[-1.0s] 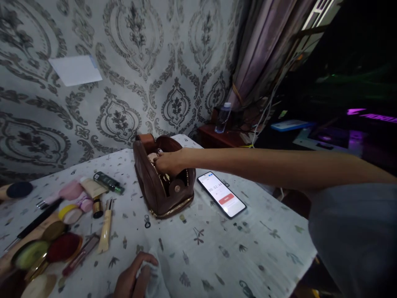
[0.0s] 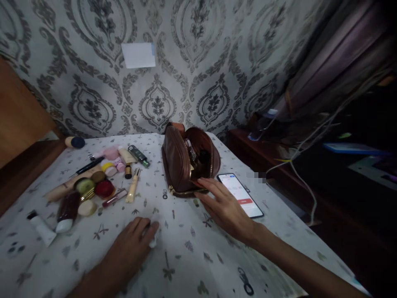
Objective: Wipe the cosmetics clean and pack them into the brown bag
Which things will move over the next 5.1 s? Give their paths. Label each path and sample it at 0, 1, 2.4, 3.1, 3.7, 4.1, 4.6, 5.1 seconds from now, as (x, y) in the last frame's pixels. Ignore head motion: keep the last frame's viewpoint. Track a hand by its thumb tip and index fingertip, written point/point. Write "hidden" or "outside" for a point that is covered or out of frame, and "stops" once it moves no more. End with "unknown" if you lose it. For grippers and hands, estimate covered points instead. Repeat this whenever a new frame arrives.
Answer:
dark red bottle with white cap: (68, 210) (61, 210) (142, 222) (152, 227) (136, 223) (148, 225) (141, 218) (147, 224)
white wipe: (153, 241) (85, 212) (112, 235) (149, 225) (145, 241) (142, 253) (139, 255) (135, 258)
left hand: (143, 239)/(157, 227) (84, 212)/(87, 206) (108, 211)/(108, 203) (151, 221)/(148, 219) unknown
right hand: (205, 199)/(195, 196) (151, 240)/(142, 241) (142, 240)/(148, 222) (146, 237)/(152, 234) (146, 235)/(145, 224) (147, 232)/(149, 226) (148, 231)/(148, 218) (148, 231)/(148, 222)

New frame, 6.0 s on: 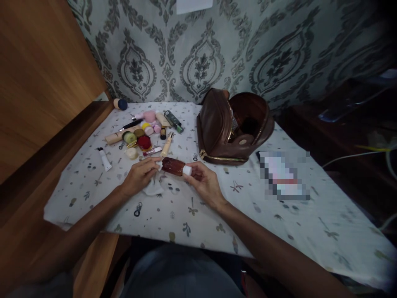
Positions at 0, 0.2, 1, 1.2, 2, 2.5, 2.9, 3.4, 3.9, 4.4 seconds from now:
dark red bottle with white cap: (176, 167) (176, 169) (179, 174) (178, 173) (189, 170) (181, 167) (190, 169) (189, 169) (194, 167) (190, 168)
white wipe: (154, 182) (153, 182) (158, 189) (159, 188) (175, 194) (162, 186) (174, 193) (167, 193) (173, 188) (167, 192)
left hand: (158, 169)/(160, 171) (158, 165)/(159, 165) (165, 169)/(169, 168) (164, 167)/(168, 165) (182, 173)/(189, 170) (167, 163)/(170, 161) (181, 175)/(192, 173) (174, 168)/(180, 166) (174, 174)/(184, 171) (173, 194)/(177, 167)
right hand: (183, 175)/(185, 169) (185, 173)/(188, 171) (190, 170)/(189, 170) (186, 174)/(184, 167) (190, 170)/(194, 170) (189, 171)/(187, 164) (191, 171)/(191, 165) (194, 167)/(201, 170) (202, 158)/(207, 167) (201, 158)/(198, 159)

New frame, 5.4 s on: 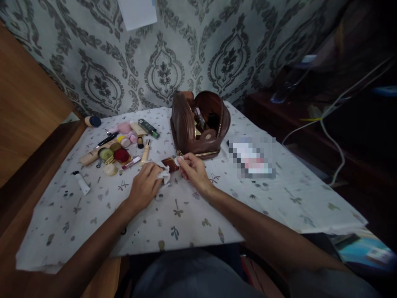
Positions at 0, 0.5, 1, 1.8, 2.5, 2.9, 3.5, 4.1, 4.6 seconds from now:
dark red bottle with white cap: (172, 165) (171, 166) (166, 165) (162, 172) (166, 167) (171, 174) (166, 174) (165, 176) (167, 187)
white wipe: (164, 176) (158, 178) (150, 171) (144, 175) (154, 176) (167, 181) (161, 182) (159, 188) (165, 177)
left hand: (161, 176)/(164, 174) (157, 172)/(155, 170) (153, 163)/(152, 160) (142, 159)/(143, 165) (148, 167)/(150, 163) (164, 173)/(170, 168) (159, 176)/(161, 164) (164, 186)/(156, 189) (164, 178)/(166, 175)
right hand: (176, 157)/(181, 163) (175, 160)/(181, 161) (175, 160)/(178, 158) (170, 168)/(170, 166) (172, 164)/(174, 162) (167, 181)/(168, 167) (166, 175)/(165, 167) (160, 182)/(161, 175) (158, 188)/(164, 185)

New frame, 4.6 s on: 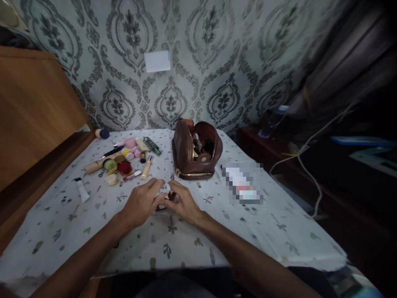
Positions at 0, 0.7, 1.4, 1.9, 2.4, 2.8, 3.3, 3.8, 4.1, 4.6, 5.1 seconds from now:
dark red bottle with white cap: (166, 199) (186, 178) (212, 132) (205, 146) hidden hidden hidden hidden hidden hidden hidden
white wipe: (164, 190) (167, 189) (205, 173) hidden hidden hidden hidden hidden hidden hidden hidden
left hand: (164, 191)/(165, 189) (173, 175)/(179, 177) (194, 171)/(207, 163) stops
right hand: (157, 200)/(163, 198) (190, 166)/(191, 168) (217, 127)/(216, 125) (209, 147)/(209, 148) unknown

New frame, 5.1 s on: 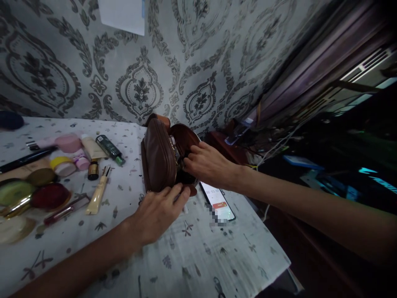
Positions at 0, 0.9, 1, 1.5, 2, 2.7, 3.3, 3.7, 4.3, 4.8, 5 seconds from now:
right hand: (186, 168)/(191, 168) (190, 173)/(189, 169) (188, 175)/(190, 169) (191, 167)/(190, 168) (190, 181)/(188, 180) (188, 181)/(182, 180) (189, 169)/(187, 168) (188, 172)/(188, 168) (182, 173)/(184, 169) (188, 174)/(191, 167) (191, 171)/(194, 165)

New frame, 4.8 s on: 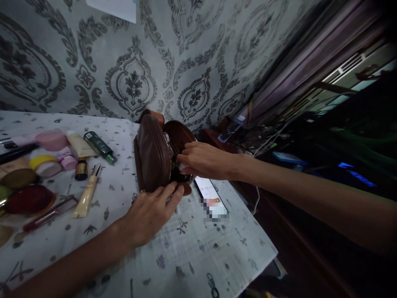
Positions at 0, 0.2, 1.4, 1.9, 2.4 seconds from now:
dark red bottle with white cap: (182, 171) hidden hidden (193, 168) (193, 168)
white wipe: hidden hidden hidden (151, 233) (111, 243)
left hand: (157, 201)/(181, 187) (156, 201)/(181, 187) (158, 199)/(181, 185) (145, 230)/(159, 211) (92, 250)/(117, 225)
right hand: (182, 172)/(185, 165) (186, 169)/(188, 162) (189, 184)/(178, 178) unknown

